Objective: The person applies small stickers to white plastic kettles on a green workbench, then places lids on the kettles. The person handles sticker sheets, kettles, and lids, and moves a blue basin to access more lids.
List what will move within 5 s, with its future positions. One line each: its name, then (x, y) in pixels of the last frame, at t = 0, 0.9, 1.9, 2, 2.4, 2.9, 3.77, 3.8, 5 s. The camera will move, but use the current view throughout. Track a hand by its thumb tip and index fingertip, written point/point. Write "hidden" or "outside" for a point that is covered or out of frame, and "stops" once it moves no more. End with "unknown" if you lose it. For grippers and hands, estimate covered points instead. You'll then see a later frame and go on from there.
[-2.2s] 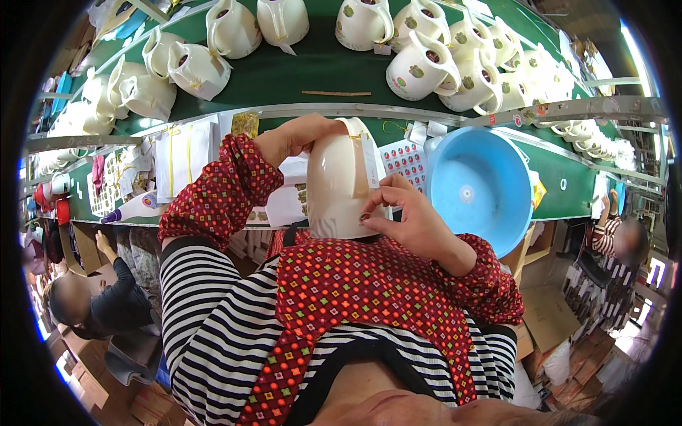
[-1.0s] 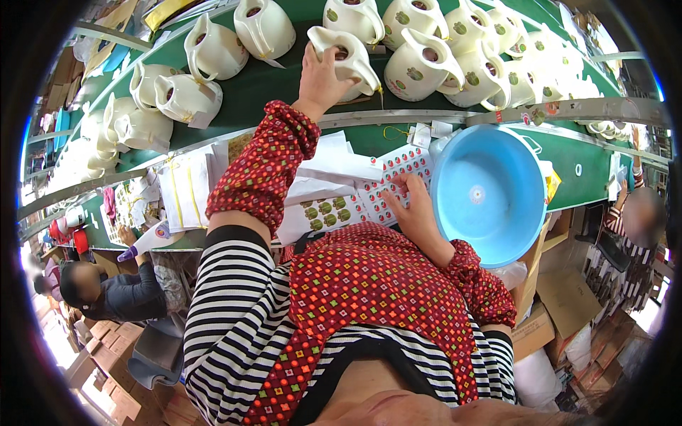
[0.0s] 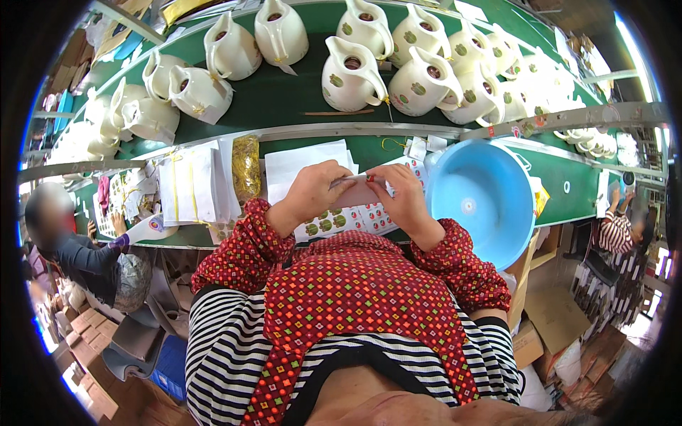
white plastic kettle: (280, 33) (280, 33) (280, 33) (279, 33) (287, 103) (314, 198) (307, 199) (306, 199) (311, 43)
folded white backing paper: (355, 187) (304, 175) (294, 168) (294, 168) (294, 168) (294, 168) hidden hidden (298, 184)
small red sticker: hidden hidden (377, 170) (381, 172) (353, 198) (336, 229) (335, 229) (334, 227) hidden
left hand: (349, 185)/(350, 179) (309, 174)/(306, 167) (272, 47)/(276, 22) (280, 46)/(278, 24) (277, 67)/(277, 78) (307, 144)/(316, 155) (294, 151)/(304, 159) (293, 152)/(304, 160) (280, 148)/(273, 125)
right hand: (372, 183)/(371, 167) (334, 175)/(321, 154) (380, 173)/(386, 166) (382, 177)/(388, 170) (356, 202)/(356, 189) (335, 223)/(338, 222) (322, 217)/(337, 177) (322, 214)/(340, 166) (331, 176)/(326, 170)

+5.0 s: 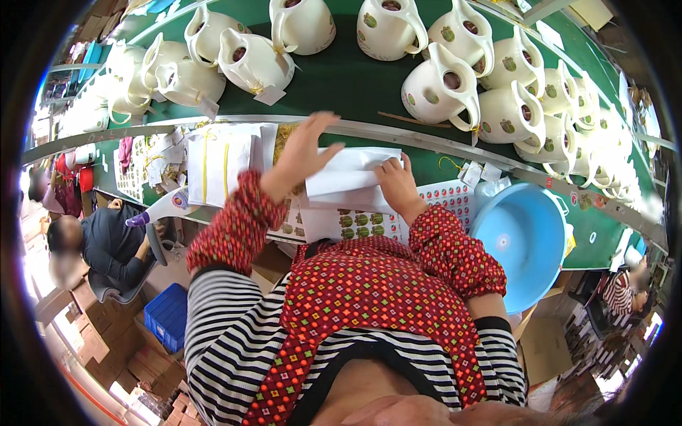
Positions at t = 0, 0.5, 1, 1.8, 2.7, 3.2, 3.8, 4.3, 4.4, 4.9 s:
folded white backing paper: (346, 179) (465, 179) (462, 220) (412, 353) (259, 261) hidden hidden hidden hidden hidden
white backing sheet: (357, 162) (370, 153) (354, 134) (426, 355) (261, 265) hidden hidden hidden hidden hidden
small knife with yellow handle: hidden hidden hidden hidden hidden hidden (359, 159) (362, 172) (363, 181) (374, 214)
left hand: (340, 146)/(335, 118) (345, 179)/(351, 157) (330, 147)/(338, 148) (407, 331)/(410, 328) (391, 316)/(388, 310) (397, 309)/(397, 300) (362, 175)/(355, 182) (363, 192)/(362, 199) (364, 202)/(362, 210) (372, 242)/(369, 246)
right hand: (383, 179)/(379, 171) (445, 215)/(443, 209) (443, 252)/(437, 239) (408, 359)/(408, 351) (255, 271)/(238, 266) (369, 346)/(365, 343) (422, 289)/(422, 283) (413, 265)/(411, 260) (410, 255)/(409, 250) (373, 232)/(370, 220)

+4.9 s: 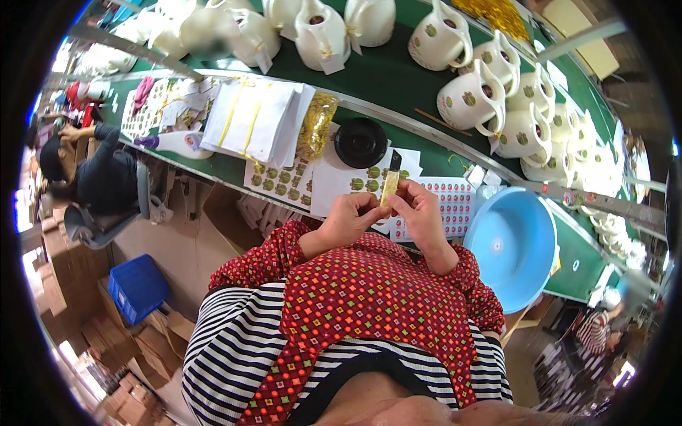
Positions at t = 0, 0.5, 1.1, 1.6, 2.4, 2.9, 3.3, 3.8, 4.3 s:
small knife with yellow handle: (391, 181) (384, 188) (193, 153) (198, 186) (431, 213) (447, 275) (452, 299) (456, 324) (468, 357)
blue plastic basin: (509, 248) (509, 248) (509, 248) (509, 248) (509, 248) (509, 248) (509, 248) (509, 248) (515, 266)
left hand: (385, 209)/(379, 216) (386, 222)/(383, 218) (212, 160)/(216, 163) (205, 187)/(212, 187) (382, 254)/(386, 240) (404, 267)/(405, 258) (415, 282)/(413, 269) (421, 292)/(419, 289) (458, 249)/(459, 239)
right hand: (390, 195)/(386, 186) (382, 197)/(386, 200) (388, 186)/(385, 181) (398, 191)/(394, 190) (424, 214)/(417, 208) (452, 276)/(448, 274) (448, 301)/(447, 291) (462, 327)/(462, 319) (478, 347)/(475, 341)

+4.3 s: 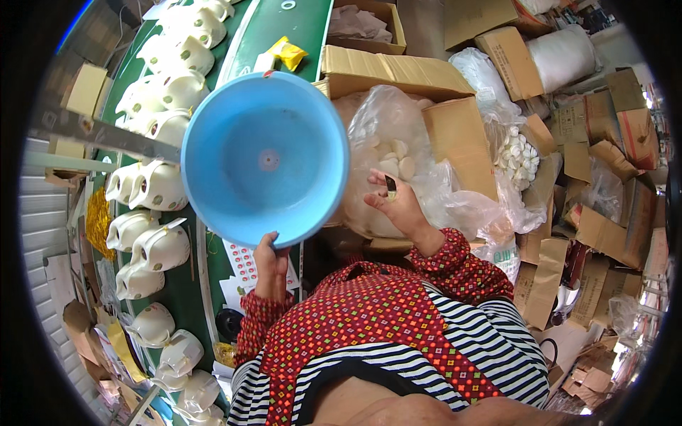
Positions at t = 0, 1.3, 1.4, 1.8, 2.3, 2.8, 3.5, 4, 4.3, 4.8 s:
blue plastic basin: (265, 160) (425, 105) (429, 132) (406, 96) (403, 136) (390, 115) (384, 126) (379, 141) (379, 144) (386, 173)
large clear plastic bag: (394, 160) (390, 191) (383, 191) (378, 217) (381, 205) stops
pile of white lids: (392, 160) (392, 160) (392, 160) (392, 160) (392, 160) hidden hidden hidden hidden (385, 193)
left hand: (275, 233)/(272, 223) (324, 236)/(324, 227) (302, 225)/(290, 229) (347, 326)/(319, 333) (363, 189)/(364, 127) (331, 140)/(321, 110) (328, 154)/(320, 130) (307, 166)/(310, 164) (321, 187)/(318, 183) (323, 207)/(308, 201)
right hand: (365, 192)/(371, 177) (477, 138)/(479, 110) (479, 156)/(478, 129) (459, 115)/(460, 86) (440, 149)/(436, 130) (425, 124)/(421, 103) (419, 133)/(417, 116) (418, 139)/(416, 123) (418, 158)/(415, 143) (428, 177)/(431, 174)

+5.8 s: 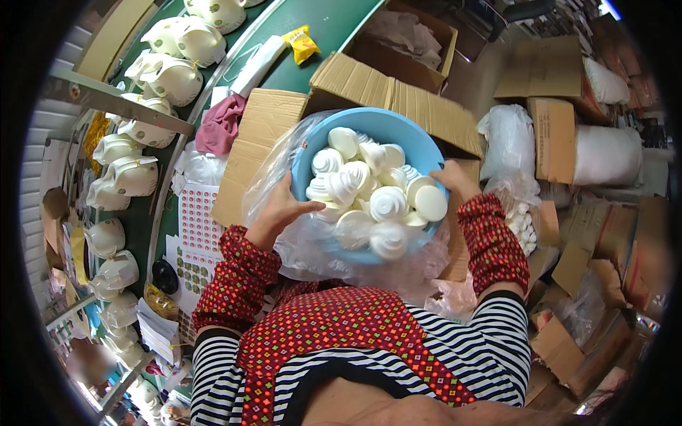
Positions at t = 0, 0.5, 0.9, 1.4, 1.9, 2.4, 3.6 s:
blue plastic basin: (370, 185) (396, 163) (345, 147) (242, 229) (200, 215) (284, 202) (380, 250)
pile of white lids: (373, 192) (391, 174) (330, 166) (230, 247) (205, 225) (279, 204) (387, 255)
left hand: (322, 205)/(307, 170) (332, 185)/(322, 150) (223, 178)/(228, 144) (208, 274)/(220, 264) (203, 280)/(209, 272) (261, 280)/(271, 262) (412, 324)/(407, 310)
right hand: (430, 172)/(436, 171) (465, 147)/(469, 150) (458, 99)/(455, 98) (284, 160)/(291, 150) (494, 231)/(495, 227) (453, 241)/(456, 239) (511, 179)/(504, 184)

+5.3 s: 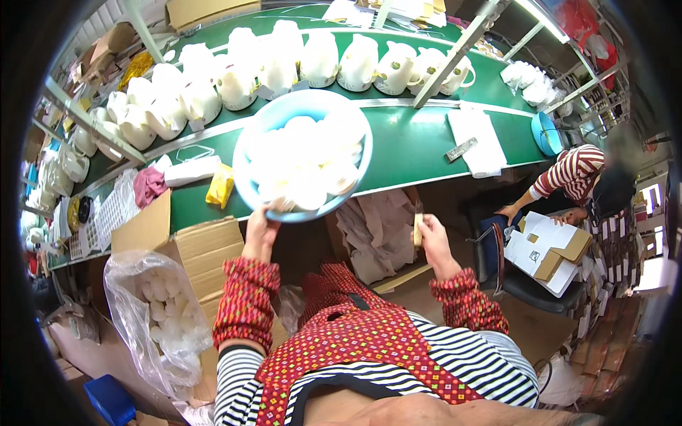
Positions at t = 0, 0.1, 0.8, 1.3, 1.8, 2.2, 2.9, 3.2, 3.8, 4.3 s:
small knife with yellow handle: (418, 224) (410, 201) (314, 136) (312, 128) (310, 118) (308, 108) hidden hidden hidden hidden
blue plastic basin: (303, 155) (283, 163) (247, 188) (289, 151) (279, 138) stops
pile of white lids: (302, 162) (282, 171) (246, 198) (289, 161) (282, 148) stops
white round lid: hidden hidden (291, 168) (324, 133) (331, 127) (260, 65) (235, 66) (245, 64) (235, 64) (238, 64)
white round lid: hidden hidden hidden hidden (266, 113) (190, 75) (175, 78) stops
left hand: (270, 203)/(276, 195) (248, 218)/(254, 208) (219, 241)/(221, 236) (245, 177)/(243, 175) (282, 136)/(286, 123) (196, 76)/(189, 78) (206, 77)/(192, 66) (249, 86)/(223, 73) (254, 85)/(230, 70) (255, 85)/(231, 70)
right hand: (418, 226)/(414, 225) (408, 201)/(406, 200) (318, 160)/(315, 149) (325, 136)/(325, 116) (329, 113)/(325, 119) (252, 64)/(258, 61) (251, 67)/(222, 68) (253, 65)/(237, 52) (246, 68)/(224, 64) (248, 69)/(230, 62)

